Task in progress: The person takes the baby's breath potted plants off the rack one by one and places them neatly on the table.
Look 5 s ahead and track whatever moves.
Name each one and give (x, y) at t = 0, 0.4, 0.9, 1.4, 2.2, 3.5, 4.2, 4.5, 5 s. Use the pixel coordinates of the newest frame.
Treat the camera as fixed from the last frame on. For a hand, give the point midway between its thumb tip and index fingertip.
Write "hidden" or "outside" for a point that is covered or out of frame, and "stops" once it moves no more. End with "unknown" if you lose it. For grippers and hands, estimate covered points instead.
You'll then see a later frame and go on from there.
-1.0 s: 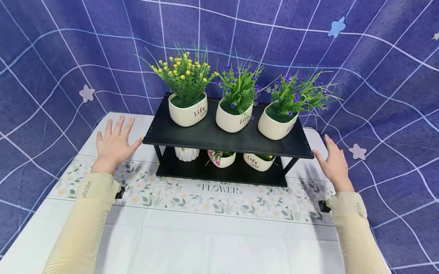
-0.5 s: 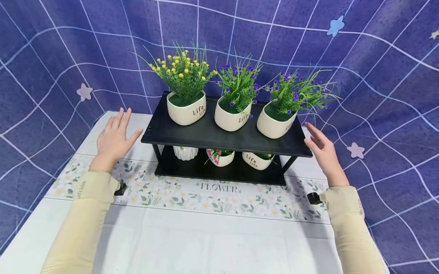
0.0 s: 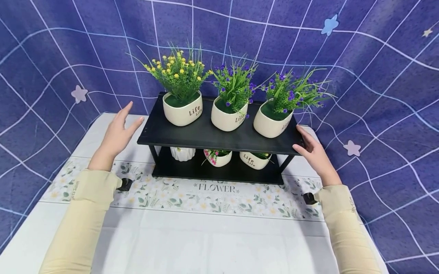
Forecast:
yellow baby's breath plant in white pot: (182, 94) (182, 94) (182, 94) (182, 95) (182, 95) (125, 84) (115, 96) (117, 103) (120, 115)
left hand: (132, 109) (148, 105) (159, 105) (166, 104) (172, 103) (120, 95) (107, 106) (108, 112) (111, 122)

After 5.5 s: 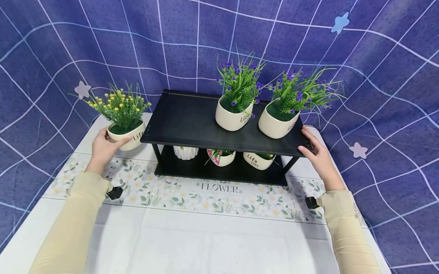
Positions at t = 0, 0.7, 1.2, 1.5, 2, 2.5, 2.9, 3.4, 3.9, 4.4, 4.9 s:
yellow baby's breath plant in white pot: (125, 123) (130, 133) (131, 134) (131, 134) (129, 129) (128, 126) (130, 124) stops
left hand: (116, 130) (121, 139) (122, 139) (121, 139) (116, 138) (116, 139) (118, 136) (118, 134) (111, 126) (111, 108) (134, 98)

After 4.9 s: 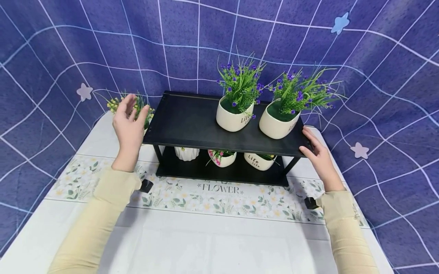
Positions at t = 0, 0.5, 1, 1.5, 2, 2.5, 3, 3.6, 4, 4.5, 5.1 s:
purple baby's breath plant in white pot: (237, 102) (237, 102) (237, 102) (237, 102) (238, 101) (238, 100) (239, 100) (239, 100) (237, 102) (234, 103) (227, 103)
left hand: (135, 99) (164, 98) (195, 101) (213, 105) (221, 108) (225, 108) (226, 107) (227, 108) (225, 109) (221, 111) (213, 111)

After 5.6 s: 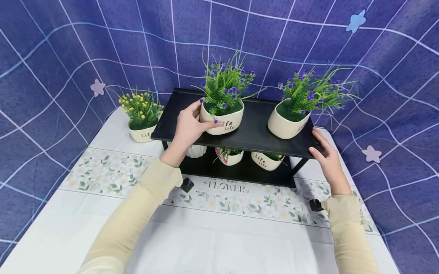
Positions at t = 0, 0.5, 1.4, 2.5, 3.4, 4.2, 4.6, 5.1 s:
purple baby's breath plant in white pot: (223, 101) (209, 101) (176, 96) (141, 95) (123, 102) (128, 118) (131, 125) (138, 136)
left hand: (211, 110) (197, 114) (158, 106) (117, 118) (111, 114) (105, 136) (108, 142) (117, 150)

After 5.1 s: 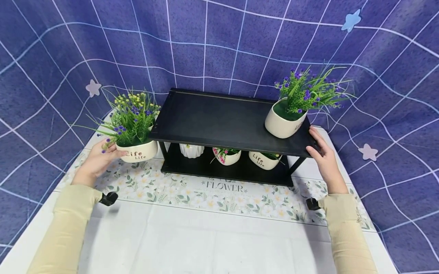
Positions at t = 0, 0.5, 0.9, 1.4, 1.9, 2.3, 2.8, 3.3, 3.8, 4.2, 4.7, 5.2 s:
purple baby's breath plant in white pot: (134, 137) (141, 144) (142, 146) (141, 145) (139, 142) (139, 139) (138, 137) (138, 135) stops
left hand: (114, 151) (126, 148) (125, 151) (127, 156) (125, 155) (127, 152) (121, 146) (121, 144) (122, 142) (114, 145) (112, 151) (118, 149)

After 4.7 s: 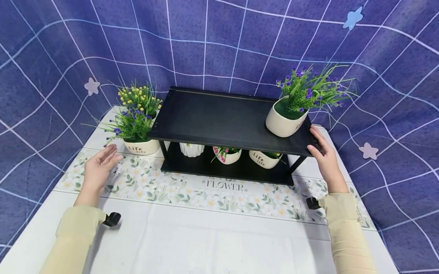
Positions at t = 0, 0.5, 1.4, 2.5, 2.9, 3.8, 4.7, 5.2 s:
left hand: (111, 150) (117, 148) (169, 123) (241, 116) (251, 116) (271, 117) (281, 112) (281, 112)

